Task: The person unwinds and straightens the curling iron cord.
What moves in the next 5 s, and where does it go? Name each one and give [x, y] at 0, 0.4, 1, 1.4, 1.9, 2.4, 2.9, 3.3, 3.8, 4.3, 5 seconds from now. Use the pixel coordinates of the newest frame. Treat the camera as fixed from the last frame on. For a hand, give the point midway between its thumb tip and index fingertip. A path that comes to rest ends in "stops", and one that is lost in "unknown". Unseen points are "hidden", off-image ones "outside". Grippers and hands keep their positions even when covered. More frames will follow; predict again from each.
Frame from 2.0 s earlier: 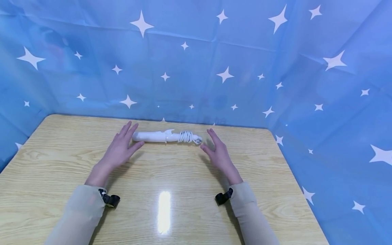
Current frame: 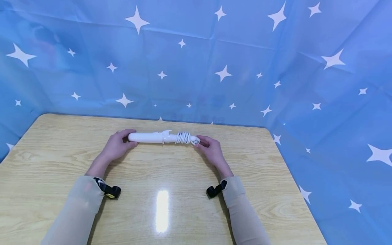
right hand: [200, 140] [201, 144] [204, 143] [209, 140] [211, 137] [213, 138] [211, 143] [209, 143] stops

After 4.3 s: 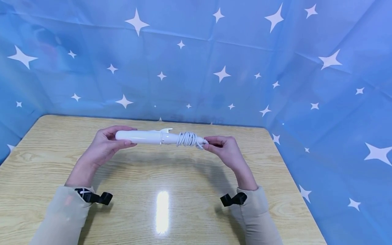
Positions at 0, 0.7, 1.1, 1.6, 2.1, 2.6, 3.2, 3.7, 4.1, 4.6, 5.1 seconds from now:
white curling iron with cord: [160, 137] [161, 138] [159, 135] [158, 135] [157, 136] [154, 134] [153, 133] [152, 132] [155, 134] [155, 136] [151, 135]
left hand: [137, 136] [136, 136] [133, 134] [132, 135] [130, 135] [126, 134] [126, 133] [123, 132] [126, 133] [126, 135] [122, 134]
right hand: [209, 143] [208, 146] [209, 139] [212, 141] [211, 142] [212, 146] [222, 142] [220, 145] [215, 145] [205, 153] [205, 157]

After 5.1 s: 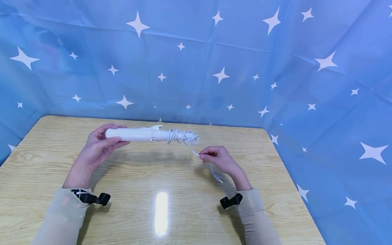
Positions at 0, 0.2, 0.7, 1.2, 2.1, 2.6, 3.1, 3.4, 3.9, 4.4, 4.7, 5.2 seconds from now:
white curling iron with cord: [151, 135] [150, 134] [148, 134] [147, 134] [150, 136] [150, 135] [147, 134] [146, 134] [145, 135] [144, 134] stops
left hand: [123, 134] [121, 133] [120, 133] [118, 133] [120, 134] [119, 134] [116, 133] [116, 133] [114, 133] [113, 133] stops
right hand: [205, 156] [209, 157] [215, 157] [210, 153] [204, 149] [200, 150] [198, 161] [206, 159] [214, 149] [206, 145] [202, 142] [207, 160]

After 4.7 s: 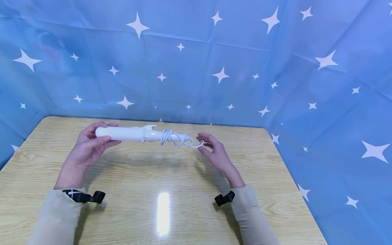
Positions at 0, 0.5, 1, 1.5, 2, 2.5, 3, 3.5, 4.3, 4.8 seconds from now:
right hand: [202, 142] [207, 160] [210, 155] [221, 147] [218, 148] [213, 139] [202, 138] [201, 143] [209, 147] [218, 144]

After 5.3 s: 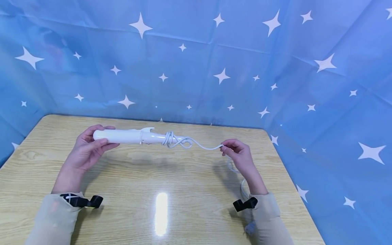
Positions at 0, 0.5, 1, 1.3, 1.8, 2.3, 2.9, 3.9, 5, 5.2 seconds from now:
white curling iron with cord: [141, 137] [139, 137] [139, 139] [142, 141] [146, 143] [144, 142] [140, 140] [130, 139] [133, 142] [133, 143]
left hand: [109, 136] [108, 136] [108, 138] [111, 139] [116, 140] [114, 141] [108, 140] [98, 140] [101, 143] [102, 143]
right hand: [227, 146] [223, 147] [217, 143] [205, 142] [193, 146] [193, 148] [201, 151] [219, 147] [201, 150] [194, 147]

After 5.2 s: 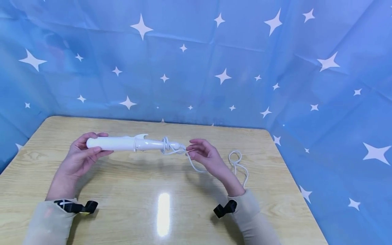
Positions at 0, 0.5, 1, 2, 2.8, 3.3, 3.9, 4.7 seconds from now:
white curling iron with cord: [135, 144] [132, 143] [131, 142] [131, 143] [131, 146] [133, 146] [134, 145] [126, 141]
left hand: [103, 144] [101, 143] [99, 142] [98, 144] [99, 147] [101, 147] [103, 144] [93, 143]
right hand: [195, 148] [194, 157] [201, 161] [201, 159] [190, 151] [188, 149] [194, 161] [208, 154]

